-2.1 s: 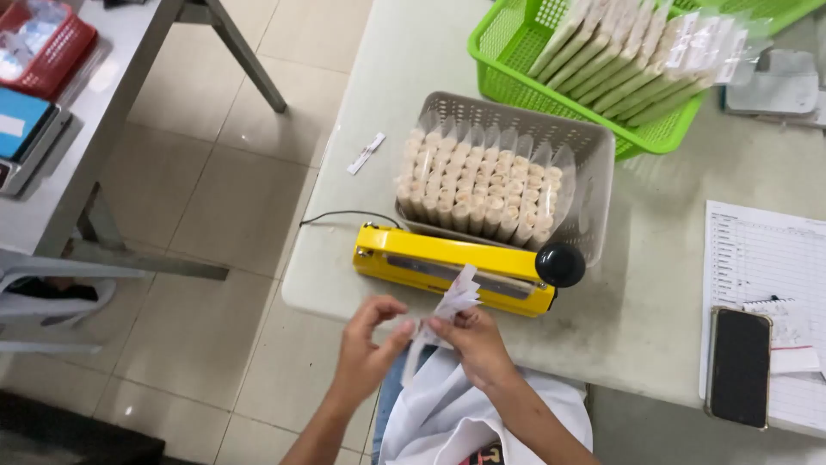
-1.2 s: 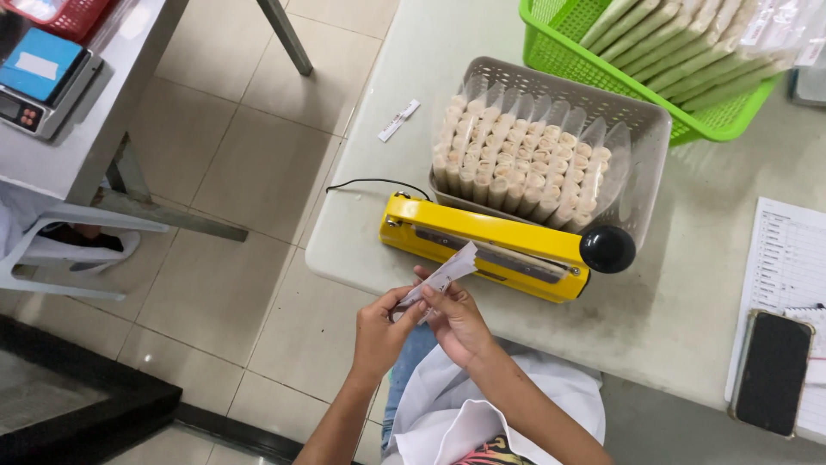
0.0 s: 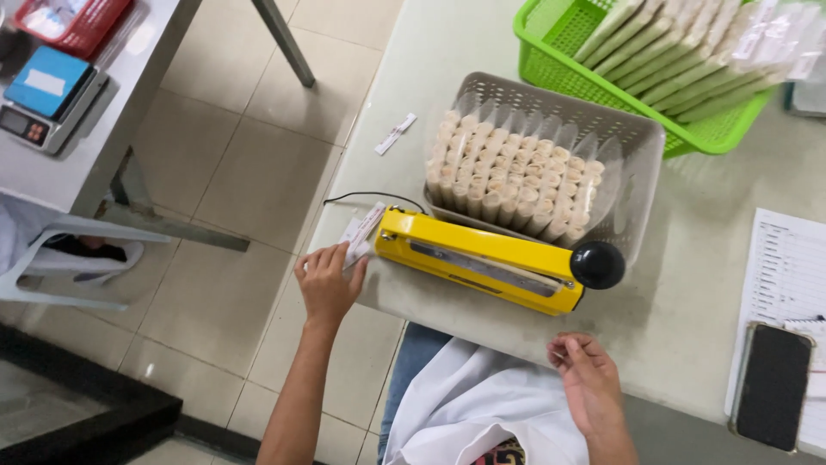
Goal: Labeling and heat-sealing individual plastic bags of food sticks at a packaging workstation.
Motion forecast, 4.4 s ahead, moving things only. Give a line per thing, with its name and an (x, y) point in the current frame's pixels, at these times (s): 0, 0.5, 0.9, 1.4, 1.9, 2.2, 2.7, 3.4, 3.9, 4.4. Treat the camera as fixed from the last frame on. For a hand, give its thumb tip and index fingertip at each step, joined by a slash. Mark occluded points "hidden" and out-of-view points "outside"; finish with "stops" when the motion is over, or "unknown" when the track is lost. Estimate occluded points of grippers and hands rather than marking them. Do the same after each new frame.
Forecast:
white paper label strip: hidden hidden hidden hidden (633, 115) (525, 218) (355, 240) hidden hidden hidden
gray plastic basket: (549, 168) (549, 168) (549, 168) (549, 168) (549, 168) (549, 168) (549, 168) (548, 158) (535, 150) (546, 153)
stack of unsealed bags of food sticks: (519, 172) (519, 172) (519, 172) (519, 172) (519, 172) (519, 172) (519, 172) (523, 154) (507, 143) (509, 146)
left hand: (365, 259)/(347, 246) (326, 247)/(322, 235) (319, 267)/(316, 254) (319, 253)/(319, 242) (332, 230)/(333, 220) (529, 225)/(526, 196) (356, 259)/(357, 255) (520, 166)/(527, 146) (591, 187)/(567, 176) (586, 177)/(550, 157)
right hand: (572, 344)/(566, 340) (614, 172)/(610, 159) (554, 139)/(549, 147) (561, 155)/(559, 158) (648, 127)/(642, 121) (560, 218)/(547, 208) (651, 215)/(689, 201) (612, 198)/(638, 178) (614, 202)/(638, 176) (592, 180)/(581, 174)

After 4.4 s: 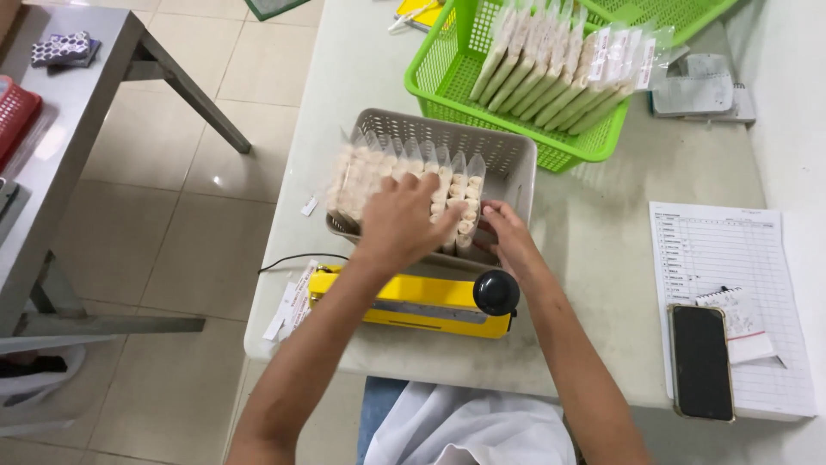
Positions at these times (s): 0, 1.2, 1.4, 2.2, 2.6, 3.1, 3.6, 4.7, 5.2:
gray plastic basket: (435, 189) (435, 189) (435, 189) (435, 189) (435, 189) (435, 189) (437, 195) (459, 172) (461, 175)
clear bag of food sticks: hidden hidden hidden hidden hidden (474, 219) (485, 192) (540, 408) (450, 381)
left hand: (465, 209)/(437, 195) (333, 123)/(359, 150) (337, 129)/(356, 153) (347, 126)/(359, 153) (313, 127)/(354, 140) (235, 154)/(281, 139) (392, 266)/(403, 259) (416, 206)/(401, 213) (448, 424)/(428, 336)
right hand: (484, 206)/(477, 201) (469, 174)/(447, 187) (462, 174)/(442, 187) (446, 184)/(432, 192) (468, 186)/(457, 191) (473, 195)/(469, 185) (502, 154)/(495, 160) (595, 414)/(583, 404) (496, 386)/(486, 379)

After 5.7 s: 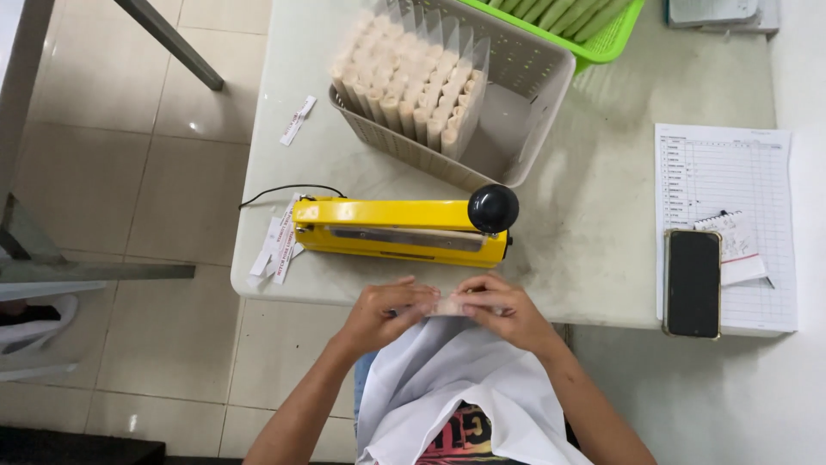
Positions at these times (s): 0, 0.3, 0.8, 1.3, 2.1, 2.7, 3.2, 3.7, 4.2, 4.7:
clear bag of food sticks: (447, 306) (440, 300) (477, 326) (405, 286) (400, 281) (399, 278) (412, 284) stops
left hand: (431, 308)/(440, 298) (423, 298)/(426, 296) (457, 341)/(462, 301) (388, 295)/(386, 270) (387, 286)/(376, 256) (386, 282)/(378, 252) (402, 302)/(401, 257) (327, 280)/(330, 269) (277, 255)/(271, 250) (351, 280)/(363, 290)
right hand: (464, 311)/(454, 298) (466, 296)/(449, 293) (521, 275)/(517, 277) (455, 202)/(455, 209) (479, 208)/(490, 227) (488, 200)/(485, 223) (462, 249)/(450, 262) (452, 294)/(447, 287) (455, 289)/(451, 279) (457, 293)/(453, 280)

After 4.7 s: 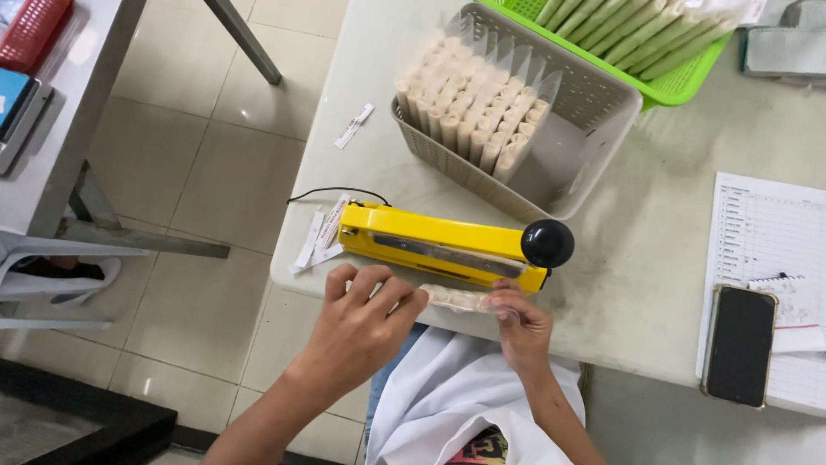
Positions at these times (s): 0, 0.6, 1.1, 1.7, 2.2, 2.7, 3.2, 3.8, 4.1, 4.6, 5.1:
clear bag of food sticks: (458, 300) (476, 306) (473, 302) (474, 301) (467, 326) (451, 318) (446, 310) (445, 310) (444, 310) (445, 304) (596, 198)
white paper label strip: hidden hidden (471, 298) (475, 295) (480, 276) (462, 256) (456, 252) (454, 251) (454, 253) (457, 255) (644, 149)
left hand: (404, 290)/(414, 302) (452, 300)/(459, 305) (462, 309)/(465, 298) (453, 305)/(458, 286) (473, 312)/(466, 310) (453, 281)/(454, 286) (448, 277)/(447, 281) (449, 278)/(449, 280) (452, 278)/(451, 282) (455, 284)/(451, 282) (534, 202)/(552, 70)
right hand: (497, 317)/(495, 303) (493, 317)/(492, 301) (505, 304)/(495, 293) (515, 301)/(501, 295) (531, 276)/(525, 279) (603, 196)/(575, 200) (520, 223)/(536, 251) (524, 225)/(531, 248) (529, 226)/(531, 248) (522, 226)/(537, 247) (671, 200)/(649, 197)

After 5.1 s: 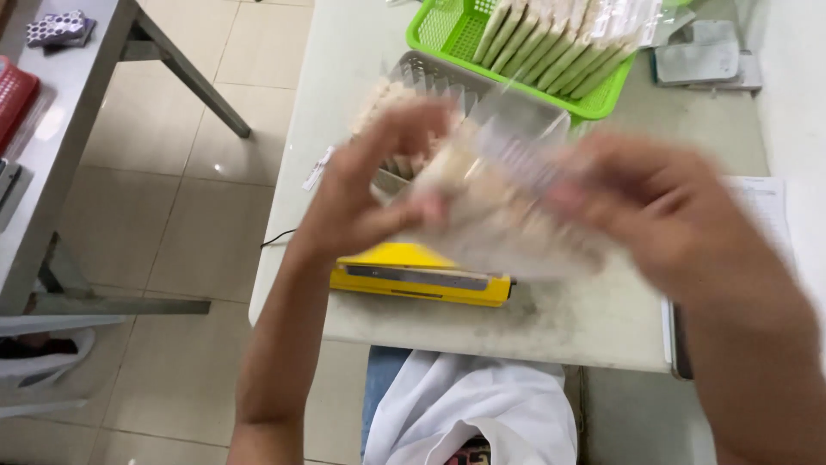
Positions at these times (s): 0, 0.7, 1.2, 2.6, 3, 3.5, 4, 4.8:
clear bag of food sticks: (503, 207) (530, 189) stops
clear bag of food sticks: hidden (477, 146) (475, 151) (447, 323) (439, 323) (459, 344) (410, 318) (402, 314)
white paper label strip: (527, 163) (547, 184) stops
left hand: (446, 216)/(444, 110) (463, 158)/(460, 138) (469, 186)/(445, 185) (436, 329)/(438, 310) (424, 319)/(431, 311) (410, 364)/(429, 298) (399, 345)/(401, 315) (391, 331)/(392, 309)
right hand: (558, 201)/(543, 200) (555, 174)/(591, 167) (476, 146)/(478, 125) (458, 334)/(452, 281) (463, 316)/(445, 309) (510, 324)/(499, 315) (450, 258)/(457, 261) (397, 254)/(410, 258)

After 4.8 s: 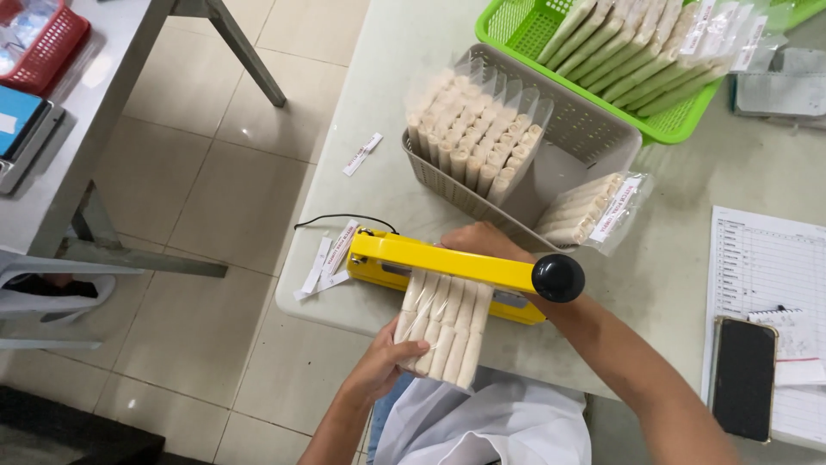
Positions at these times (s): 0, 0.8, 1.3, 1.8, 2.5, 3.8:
clear bag of food sticks: (443, 324) (442, 325) (442, 323) (441, 324) (462, 338) (471, 336)
left hand: (429, 340)/(427, 314) (427, 343)/(424, 314) (426, 338)/(426, 312) (427, 342)/(426, 313) (439, 343)/(444, 301) (295, 292)/(298, 268)
right hand: (439, 258)/(451, 264) (519, 262)/(530, 284) (533, 259)/(533, 280) (545, 270)/(531, 264) (493, 355)/(481, 348) (500, 346)/(496, 334)

